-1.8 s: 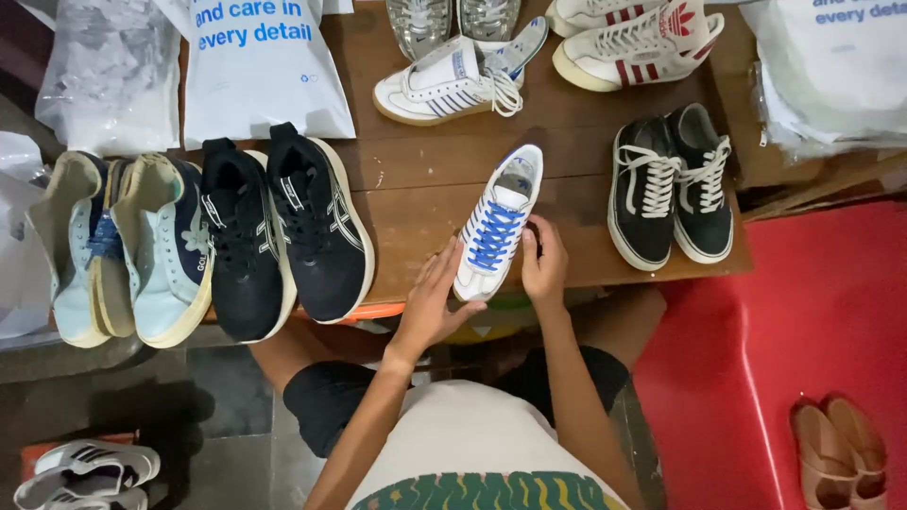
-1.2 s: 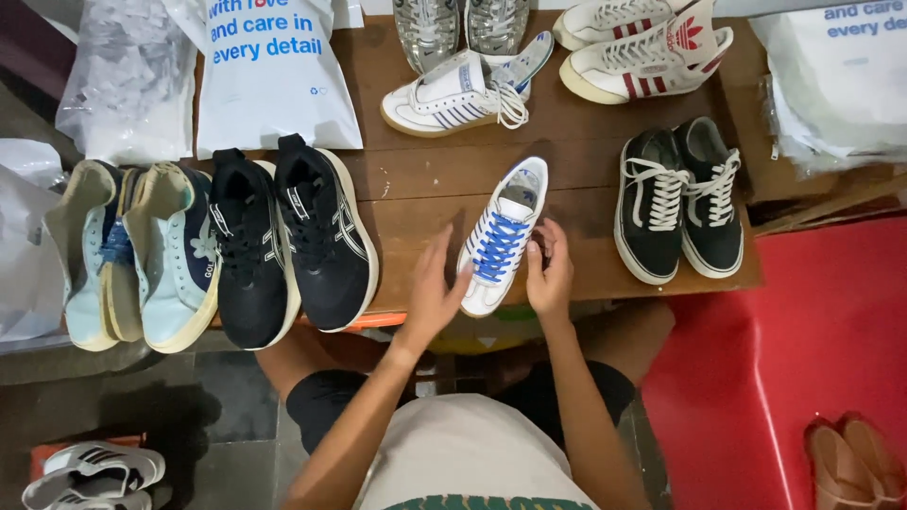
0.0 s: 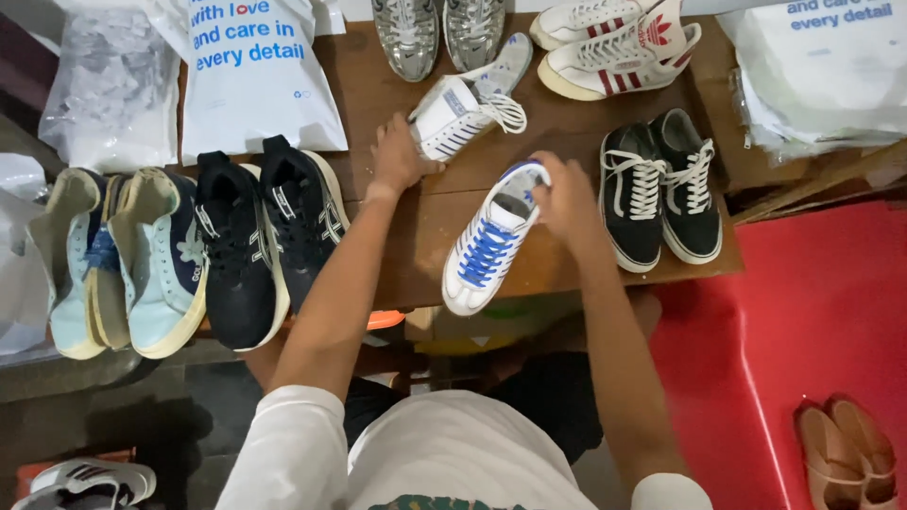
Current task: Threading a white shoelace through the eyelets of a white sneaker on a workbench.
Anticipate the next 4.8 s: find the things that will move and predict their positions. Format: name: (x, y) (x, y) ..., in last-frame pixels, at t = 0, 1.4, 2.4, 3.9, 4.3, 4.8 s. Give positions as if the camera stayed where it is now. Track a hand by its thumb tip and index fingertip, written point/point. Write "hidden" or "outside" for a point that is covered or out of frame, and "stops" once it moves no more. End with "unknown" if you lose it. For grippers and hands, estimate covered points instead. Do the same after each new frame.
white sneaker with blue laces: (492, 241) (453, 107) stops
white unlaced sneaker: (456, 119) (454, 229) (453, 222) (446, 234) (445, 225) (448, 219)
grey insole with blue logos: (507, 65) (506, 170) (499, 166) (470, 193) (465, 191) (461, 194)
white shoelace: (503, 113) (514, 216) (542, 231) (523, 223) stops
left hand: (444, 169)/(406, 122) (458, 283)/(409, 243) (451, 249)/(416, 212) (395, 241)/(417, 259) (403, 251)/(430, 253) (396, 231)/(405, 240)
right hand: (538, 186)/(532, 160) (542, 163)/(544, 147) (568, 205)/(571, 191) (503, 178)/(487, 171) (506, 193)/(480, 169) (499, 210)/(480, 182)

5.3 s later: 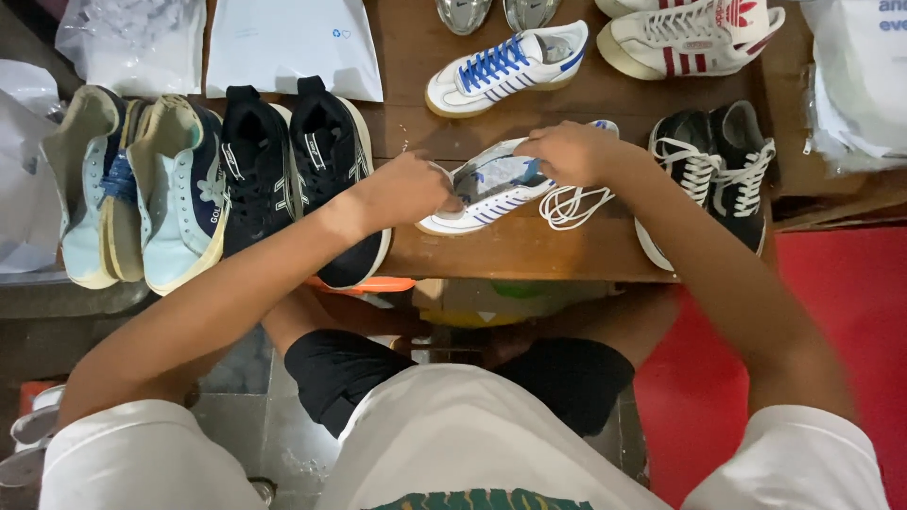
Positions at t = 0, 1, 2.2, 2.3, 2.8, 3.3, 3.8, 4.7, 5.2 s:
white unlaced sneaker: (490, 191) (491, 193) (507, 198) (512, 202) (519, 206) (517, 215) stops
grey insole with blue logos: (510, 169) (485, 177) (520, 172) (521, 186) (521, 186) (521, 186) (525, 201) (532, 159) (535, 153)
left hand: (433, 197)/(441, 210) (438, 194)/(445, 209) (468, 233)/(465, 231) (480, 242)/(478, 239) (512, 263)/(508, 255) (510, 148)/(510, 143) (503, 154)/(521, 122) (524, 233)/(502, 208) (519, 222)/(496, 200)
right hand: (544, 163)/(518, 155) (487, 196)/(471, 184) (556, 156)/(565, 155) (556, 155)/(563, 148) (534, 148)/(551, 135) (528, 142)/(547, 127) (526, 195)/(516, 185) (519, 201)/(535, 201) (508, 196)/(523, 159)

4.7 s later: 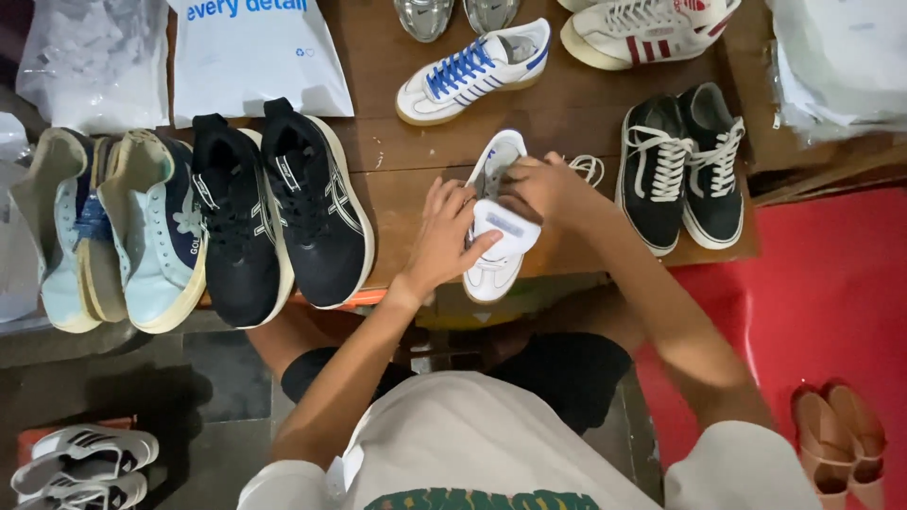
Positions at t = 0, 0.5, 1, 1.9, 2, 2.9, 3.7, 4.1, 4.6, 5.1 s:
white unlaced sneaker: (499, 220) (500, 219) (500, 222) (502, 225) (503, 221) (466, 199) (471, 190) (474, 185) (476, 186) (489, 202)
grey insole with blue logos: (497, 166) (497, 161) (494, 168) (472, 135) stops
white shoelace: (584, 171) (584, 171) (584, 171) (584, 171) (584, 171) (584, 171) (584, 171) (584, 171) (567, 182) (601, 212)
left hand: (503, 236)/(480, 212) (498, 224)/(474, 205) (498, 227)/(477, 208) (500, 215)/(484, 183) (486, 215)/(489, 186) (445, 135)/(399, 83) (457, 195)/(438, 160) (453, 203)/(421, 166) (460, 217)/(442, 182) (575, 153)/(580, 160)
right hand: (497, 203)/(513, 201) (485, 200)/(497, 160) (500, 215)/(484, 171) (494, 196)/(513, 182) (500, 191)/(514, 181) (458, 182)/(484, 146) (490, 198)/(500, 167) (554, 181)/(545, 169) (531, 211)/(537, 209) (607, 131)/(599, 130)

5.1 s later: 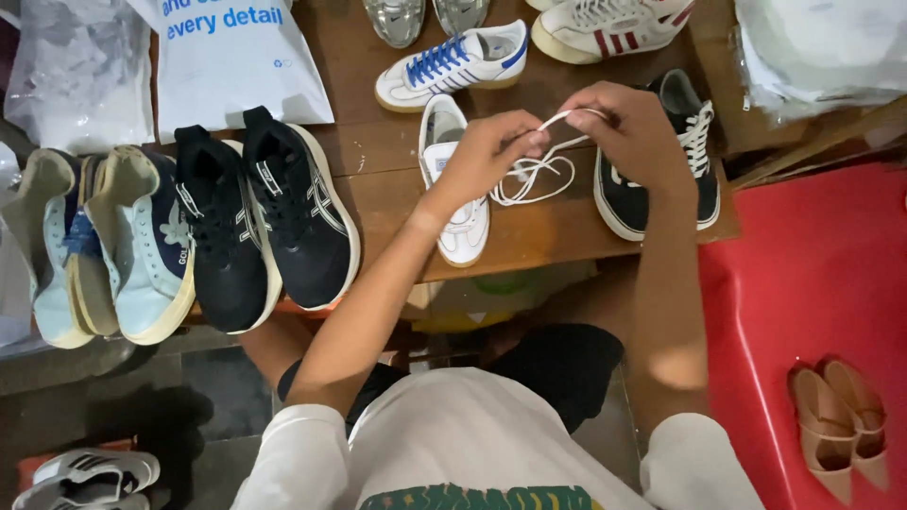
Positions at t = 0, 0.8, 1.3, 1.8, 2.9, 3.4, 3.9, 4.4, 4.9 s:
white unlaced sneaker: (452, 191) (452, 191) (452, 191) (452, 191) (452, 191) (442, 176) stops
white shoelace: (539, 167) (569, 138) (559, 138) (571, 155) (544, 149) (537, 165) (522, 161) (521, 165) (532, 164)
left hand: (542, 136)/(548, 143) (504, 165)/(508, 174) (482, 190)/(486, 195) (489, 178)/(496, 174) (419, 221)/(425, 216) (421, 237)/(416, 229) (435, 236)/(434, 236) (445, 244)/(443, 247) (448, 240)/(446, 244)
right hand: (571, 114)/(565, 114) (730, 35)/(723, 21) unknown

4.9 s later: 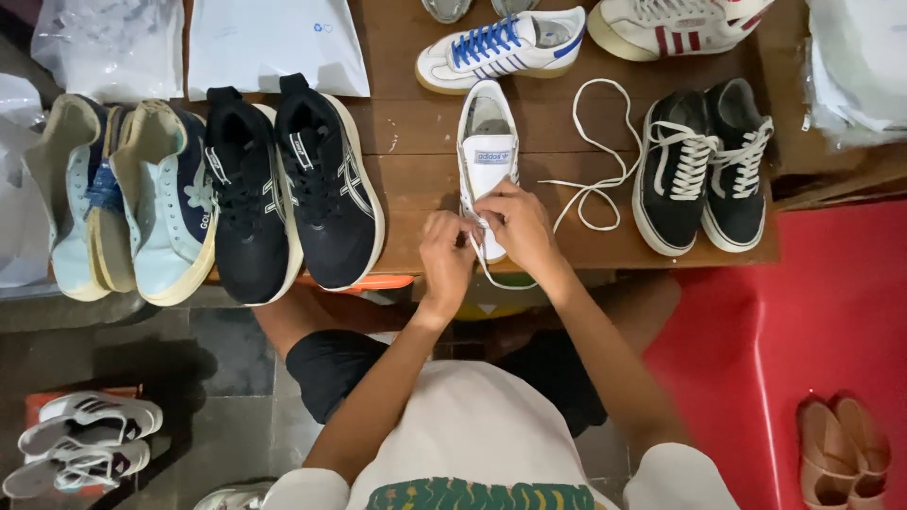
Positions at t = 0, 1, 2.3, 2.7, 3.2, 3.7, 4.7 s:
white shoelace: (598, 176) (592, 178) (596, 175) (597, 175) (557, 153) (495, 198) (459, 191)
left hand: (475, 233)/(474, 239) (470, 221)/(462, 201) (452, 221)/(471, 213) (490, 228)/(496, 230) (484, 205)/(491, 207) (468, 205)/(475, 210) (365, 168)/(369, 136)
right hand: (485, 211)/(474, 211) (483, 197)/(484, 198) (505, 250)/(514, 241) (504, 228)/(504, 227) (524, 197)/(529, 205) (522, 197)/(526, 210) (570, 184)/(572, 213)

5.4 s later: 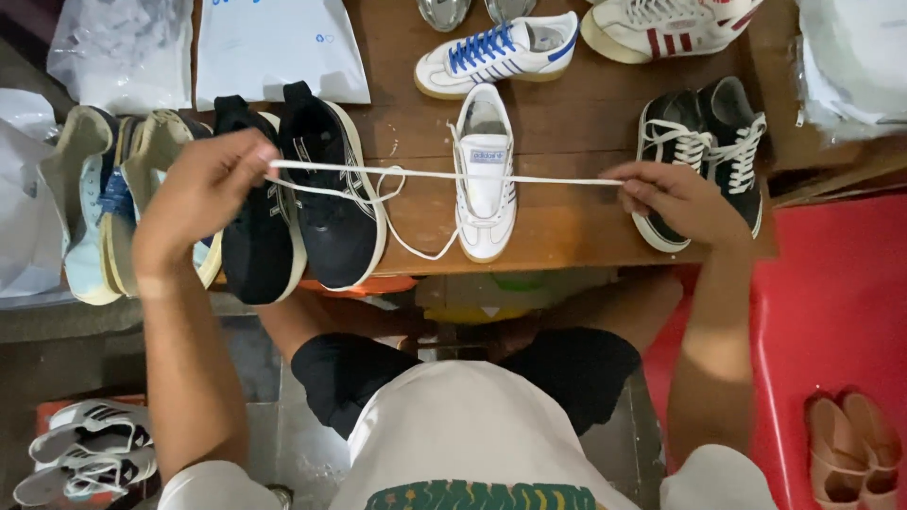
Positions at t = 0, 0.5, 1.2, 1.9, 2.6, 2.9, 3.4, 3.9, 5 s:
white shoelace: (411, 176) (448, 243) (397, 243) (396, 247) (399, 244) (398, 244) (397, 246) (398, 246) (464, 226)
left hand: (271, 151)/(272, 181) (402, 186)/(412, 178) (494, 228)/(498, 215) (494, 229)/(500, 213) (495, 229)/(492, 221) (495, 228)/(492, 220) (497, 229)/(493, 222) (495, 227)/(493, 220) (493, 110)/(496, 104)
right hand: (627, 182)/(608, 190) (626, 203)/(626, 195) (510, 225)/(512, 226) (505, 225)/(506, 227) (499, 219)/(496, 211) (501, 221)/(497, 214) (492, 209)/(490, 200) (522, 116)/(514, 118) (500, 103)/(497, 98)

